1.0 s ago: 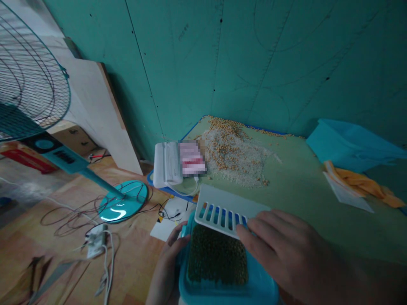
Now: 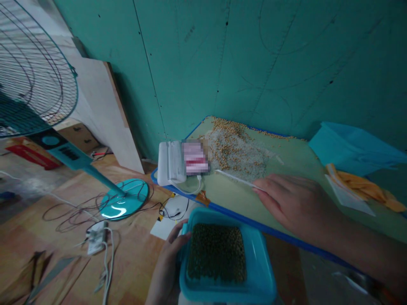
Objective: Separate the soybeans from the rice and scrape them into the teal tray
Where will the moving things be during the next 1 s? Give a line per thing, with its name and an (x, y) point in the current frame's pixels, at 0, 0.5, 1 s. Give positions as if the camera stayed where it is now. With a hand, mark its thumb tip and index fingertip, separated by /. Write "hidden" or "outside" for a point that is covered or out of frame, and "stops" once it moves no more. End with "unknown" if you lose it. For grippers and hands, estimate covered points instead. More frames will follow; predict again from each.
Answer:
white slotted plastic scraper: (245, 182) (242, 193) (250, 214)
teal tray holding soybeans: (226, 258) (225, 256) (219, 250)
left hand: (190, 231)/(188, 220) (190, 232)/(187, 220) (185, 226)/(184, 212)
right hand: (261, 191)/(256, 190) (265, 205)/(258, 203) (291, 229)/(274, 229)

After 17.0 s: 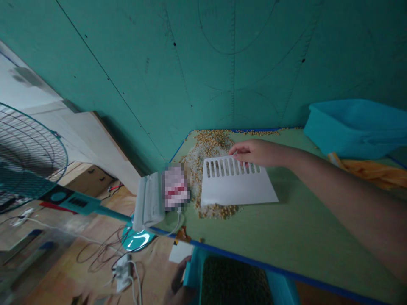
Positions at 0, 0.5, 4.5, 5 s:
white slotted plastic scraper: (237, 181) (238, 184) (235, 142) (237, 185)
small batch of soybeans: (220, 211) (222, 216) (224, 220) (224, 220)
right hand: (233, 159)/(229, 161) (233, 160)/(229, 162) (249, 130)/(247, 127) (237, 164)/(231, 167)

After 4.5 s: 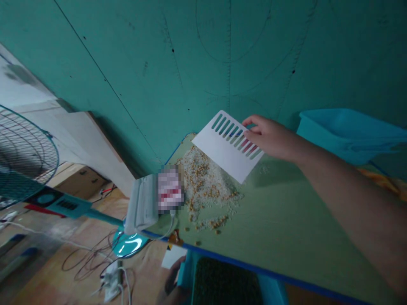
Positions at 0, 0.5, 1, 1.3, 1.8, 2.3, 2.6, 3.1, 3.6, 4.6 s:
white slotted plastic scraper: (229, 147) (230, 188) (235, 192) (236, 192) (237, 197) (239, 201) (241, 198) (243, 193) (245, 197) (249, 222)
teal tray holding soybeans: hidden hidden hidden (235, 289) (235, 289) (237, 290) (238, 291) (239, 293) (238, 296) (243, 302)
small batch of soybeans: (216, 223) (216, 223) (217, 224) (218, 224) (220, 227) (224, 232) (223, 232) (223, 232) (223, 232) (233, 261)
right hand: (242, 136)/(240, 132) (231, 168)/(225, 171) (233, 169)/(227, 170) (233, 169)/(227, 170) (233, 172)/(227, 174) (234, 175)/(229, 177) (235, 174)/(231, 175) (238, 171)/(234, 170) (239, 175)/(235, 174) (242, 195)/(239, 193)

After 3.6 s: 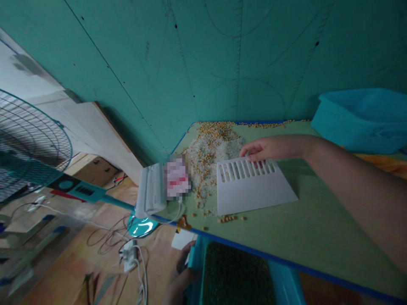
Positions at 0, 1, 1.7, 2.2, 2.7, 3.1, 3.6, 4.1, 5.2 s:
white slotted plastic scraper: (253, 186) (257, 210) (252, 205) (256, 215) (260, 190) (254, 197) (250, 202) stops
teal tray holding soybeans: (243, 276) (248, 282) (236, 281) (231, 280) stops
small batch of soybeans: (229, 219) (239, 245) hidden hidden hidden hidden hidden hidden hidden
left hand: (198, 272)/(196, 247) (200, 268)/(198, 242) (187, 267)/(186, 243) (183, 267)/(181, 242) (182, 267)/(180, 245) stops
right hand: (247, 163)/(242, 162) (250, 183)/(247, 181) (252, 178)/(251, 175) (251, 189)/(250, 186) (261, 172)/(261, 170) (256, 175)/(255, 175) (252, 180)/(251, 179) (249, 182)/(247, 179) (249, 180)/(248, 177)

